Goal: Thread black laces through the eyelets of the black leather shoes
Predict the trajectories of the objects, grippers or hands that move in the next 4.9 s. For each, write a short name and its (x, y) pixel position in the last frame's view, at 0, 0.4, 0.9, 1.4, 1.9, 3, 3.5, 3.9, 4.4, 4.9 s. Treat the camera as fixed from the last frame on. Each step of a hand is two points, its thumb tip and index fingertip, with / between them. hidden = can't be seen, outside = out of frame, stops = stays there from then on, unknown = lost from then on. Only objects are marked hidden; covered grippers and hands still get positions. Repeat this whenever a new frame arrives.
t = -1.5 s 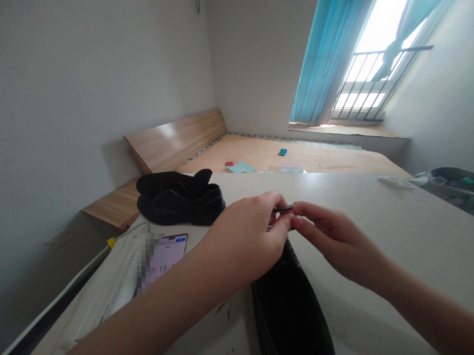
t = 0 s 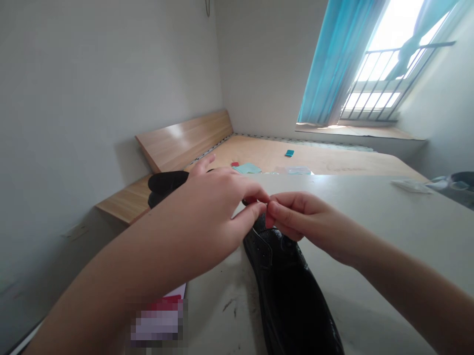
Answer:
black leather shoe: (287, 284) (287, 282) (288, 283) (289, 286) (287, 290) (287, 287) (264, 272) (286, 275) stops
black shoelace: (267, 209) (240, 238) (251, 232) (250, 232) (251, 234) (246, 211) (228, 252) (241, 251) (240, 257) (246, 243)
left hand: (264, 204)/(270, 220) (225, 235)/(219, 251) (236, 230)/(234, 242) (237, 234)/(235, 247) (238, 238)/(237, 247) (236, 195)/(238, 189) (249, 209)/(243, 200) (233, 210)/(235, 220) (256, 237)/(252, 228) (252, 238)/(250, 228)
right hand: (263, 204)/(267, 231) (263, 222)/(262, 231) (263, 235)/(254, 237) (262, 235)/(253, 236) (260, 235)/(255, 239) (254, 221)/(254, 226) (252, 294)/(247, 306) (255, 313)/(251, 334) (252, 311)/(248, 333) (254, 314)/(250, 338)

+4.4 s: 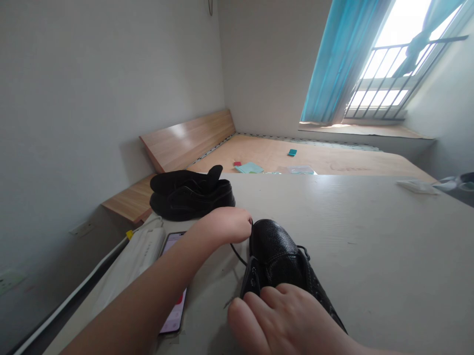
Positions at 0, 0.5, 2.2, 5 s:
black leather shoe: (285, 276) (285, 277) (315, 320) hidden
black shoelace: (240, 256) (247, 242) hidden (355, 193)
left hand: (256, 236)/(252, 228) (253, 237)/(250, 228) (312, 199)/(324, 186) unknown

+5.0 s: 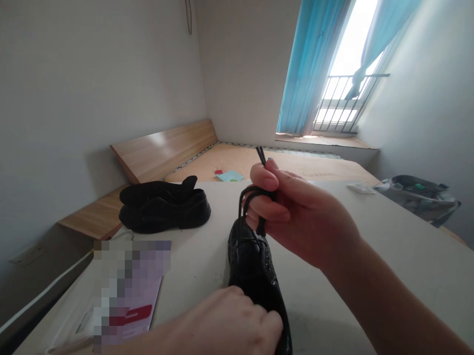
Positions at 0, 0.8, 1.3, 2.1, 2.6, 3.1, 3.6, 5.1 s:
black leather shoe: hidden (252, 270) (252, 270) (252, 270) (252, 270) (252, 269) (257, 273) (261, 277)
black shoelace: (253, 197) (265, 204) (230, 237) (250, 237) (246, 239) (250, 239) stops
right hand: (260, 153)/(274, 186) (293, 168)/(291, 186) (281, 229)/(299, 241) (274, 242)/(275, 254) (273, 246)/(263, 249) (265, 265)/(255, 241) (278, 254)/(259, 241) (249, 234)/(254, 248)

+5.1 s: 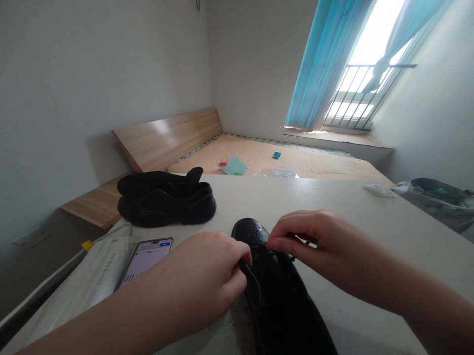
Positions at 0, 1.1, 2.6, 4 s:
black leather shoe: (278, 293) (275, 303) (279, 310) (280, 305)
black shoelace: (270, 252) (274, 257) (279, 258) (269, 247)
left hand: (240, 270)/(242, 283) (242, 272)/(240, 283) (254, 252)/(252, 253) (263, 264)/(261, 269)
right hand: (269, 245)/(275, 263) (261, 261)/(259, 271) (259, 260)/(262, 269) (280, 237)/(282, 254)

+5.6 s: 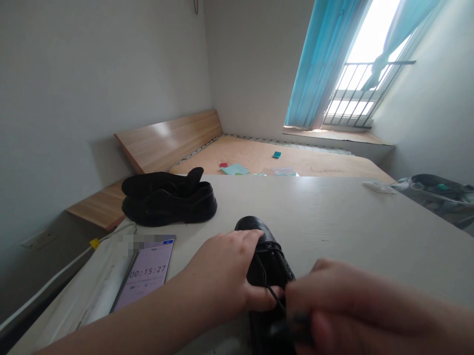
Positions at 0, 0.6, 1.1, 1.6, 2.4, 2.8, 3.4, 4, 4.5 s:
black leather shoe: (268, 281) (283, 302) (276, 288) (276, 288) (276, 288) (275, 284) (279, 286) (282, 288) (276, 294)
black shoelace: hidden (301, 220) (281, 242) (269, 248) (274, 248) (277, 246) (280, 248) (278, 248) (270, 249)
left hand: (278, 290)/(266, 239) (294, 266)/(299, 265) (212, 172)/(205, 212) (237, 240)/(217, 260) (244, 268)/(232, 288) (252, 268)/(245, 286) unknown

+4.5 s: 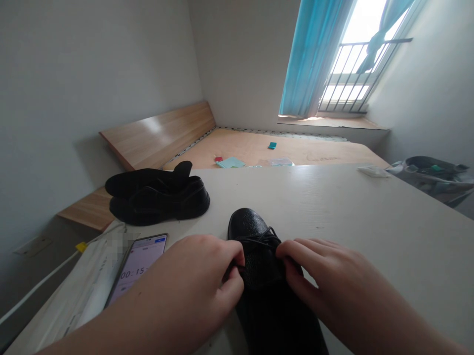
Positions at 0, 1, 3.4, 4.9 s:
black leather shoe: (268, 286) (278, 325) hidden (267, 311)
black shoelace: (261, 242) (264, 261) hidden (274, 207)
left hand: (237, 269)/(237, 285) (256, 265)/(271, 248) unknown

